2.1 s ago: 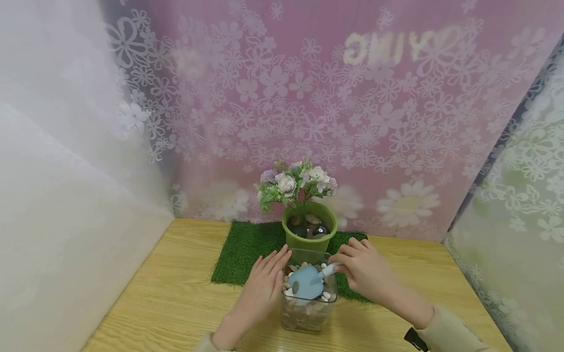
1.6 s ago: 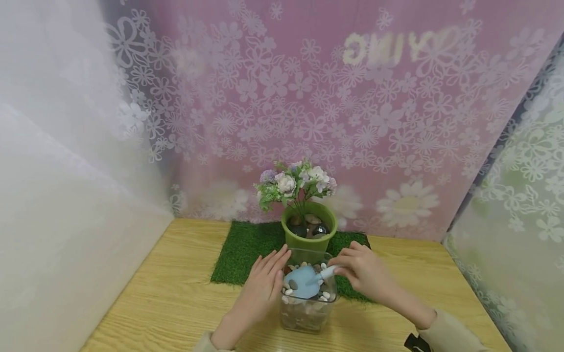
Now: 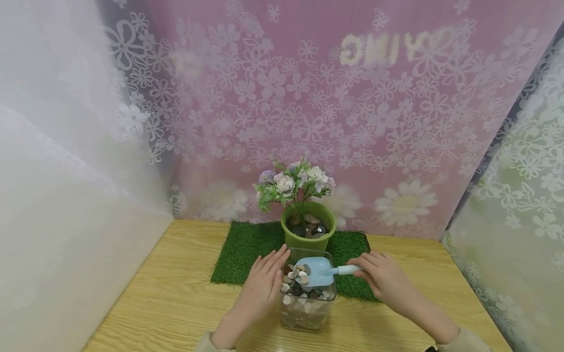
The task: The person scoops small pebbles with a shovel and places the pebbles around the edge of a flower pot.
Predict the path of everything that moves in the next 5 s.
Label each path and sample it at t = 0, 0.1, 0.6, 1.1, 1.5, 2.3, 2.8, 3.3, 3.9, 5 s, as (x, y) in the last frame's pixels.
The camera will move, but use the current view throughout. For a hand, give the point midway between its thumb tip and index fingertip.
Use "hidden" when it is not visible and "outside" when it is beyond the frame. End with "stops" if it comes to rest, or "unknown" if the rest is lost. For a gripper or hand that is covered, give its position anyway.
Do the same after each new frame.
light blue shovel with white handle: (323, 271) (323, 271) (331, 242) (335, 223) (331, 224) (330, 215) (331, 225) (322, 263) (318, 276) (313, 282)
scoopful of mixed pebbles: (301, 274) (301, 273) (310, 239) (316, 223) (314, 228) hidden hidden hidden hidden hidden
right hand: (354, 268) (354, 268) (363, 243) (363, 223) (358, 217) (360, 211) (365, 219) (349, 244) (338, 251) (332, 259)

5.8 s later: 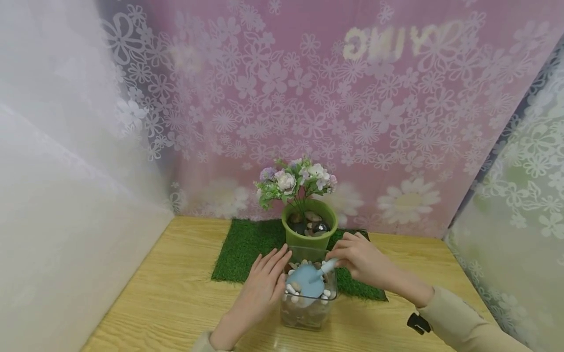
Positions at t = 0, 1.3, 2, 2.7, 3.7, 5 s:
light blue shovel with white handle: (310, 279) (323, 271) (326, 269) (327, 267) (340, 221) (331, 205)
scoopful of mixed pebbles: hidden (305, 272) (305, 269) (306, 267) (324, 221) (312, 228)
right hand: (336, 261) (356, 263) (357, 268) (359, 264) (367, 221) (359, 201)

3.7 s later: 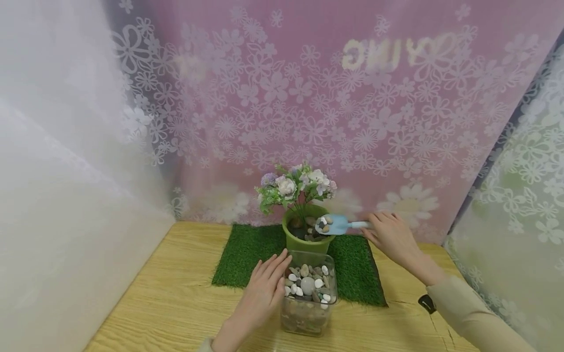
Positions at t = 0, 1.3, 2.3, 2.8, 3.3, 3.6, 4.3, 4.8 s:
light blue shovel with white handle: (339, 225) (330, 210) (329, 241) (318, 269) (309, 282) stops
scoopful of mixed pebbles: (323, 225) (312, 232) hidden hidden hidden hidden hidden hidden
right hand: (366, 225) (358, 205) (358, 235) (343, 254) (330, 265) (332, 268) (334, 273) (335, 272)

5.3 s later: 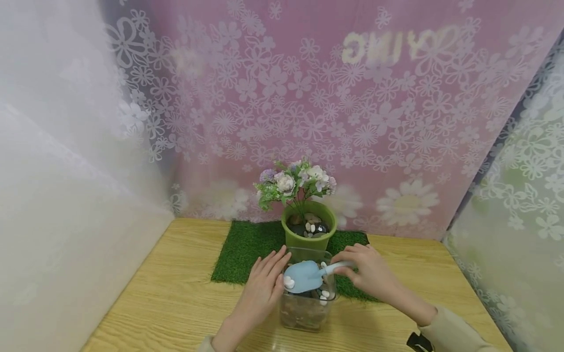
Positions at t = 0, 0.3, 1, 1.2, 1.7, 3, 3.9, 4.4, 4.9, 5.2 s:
light blue shovel with white handle: (310, 275) (318, 268) (331, 244) (336, 231) (334, 214) (333, 216) (316, 249) (308, 264) (304, 271) (303, 264)
scoopful of white pebbles: (289, 283) (296, 273) (310, 243) (314, 230) (315, 214) hidden hidden hidden hidden hidden
right hand: (338, 268) (347, 264) (362, 244) (364, 232) (357, 215) (360, 215) (345, 238) (329, 250) (317, 249) (318, 247)

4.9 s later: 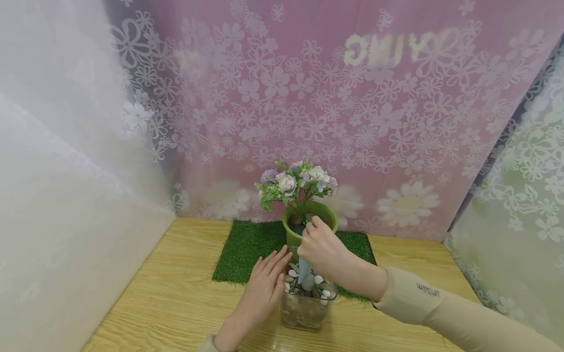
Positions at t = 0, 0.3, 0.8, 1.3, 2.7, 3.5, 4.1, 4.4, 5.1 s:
light blue shovel with white handle: (305, 270) (304, 263) (303, 269) (305, 278) (313, 272) (327, 266) (327, 232) (321, 225) (307, 219)
scoopful of red, tan and gray pebbles: hidden hidden hidden (290, 287) (293, 274) (306, 263) (307, 229) (303, 221) (294, 225)
right hand: (318, 249) (319, 247) (323, 254) (328, 264) (339, 262) (356, 263) (355, 233) (347, 225) (326, 215)

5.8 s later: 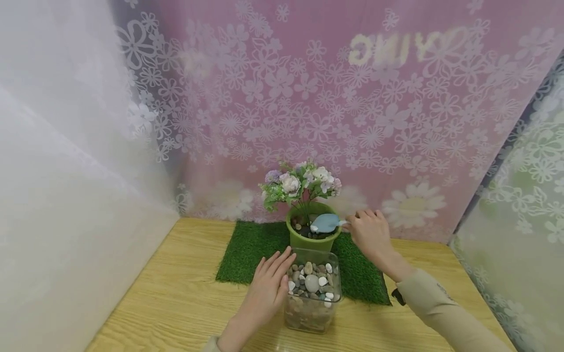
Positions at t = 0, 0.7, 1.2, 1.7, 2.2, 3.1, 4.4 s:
light blue shovel with white handle: (328, 223) (322, 210) (328, 210) (345, 215) (338, 235) (322, 281) (314, 282)
right hand: (351, 222) (346, 205) (350, 208) (372, 216) (365, 228) (337, 260) (337, 268)

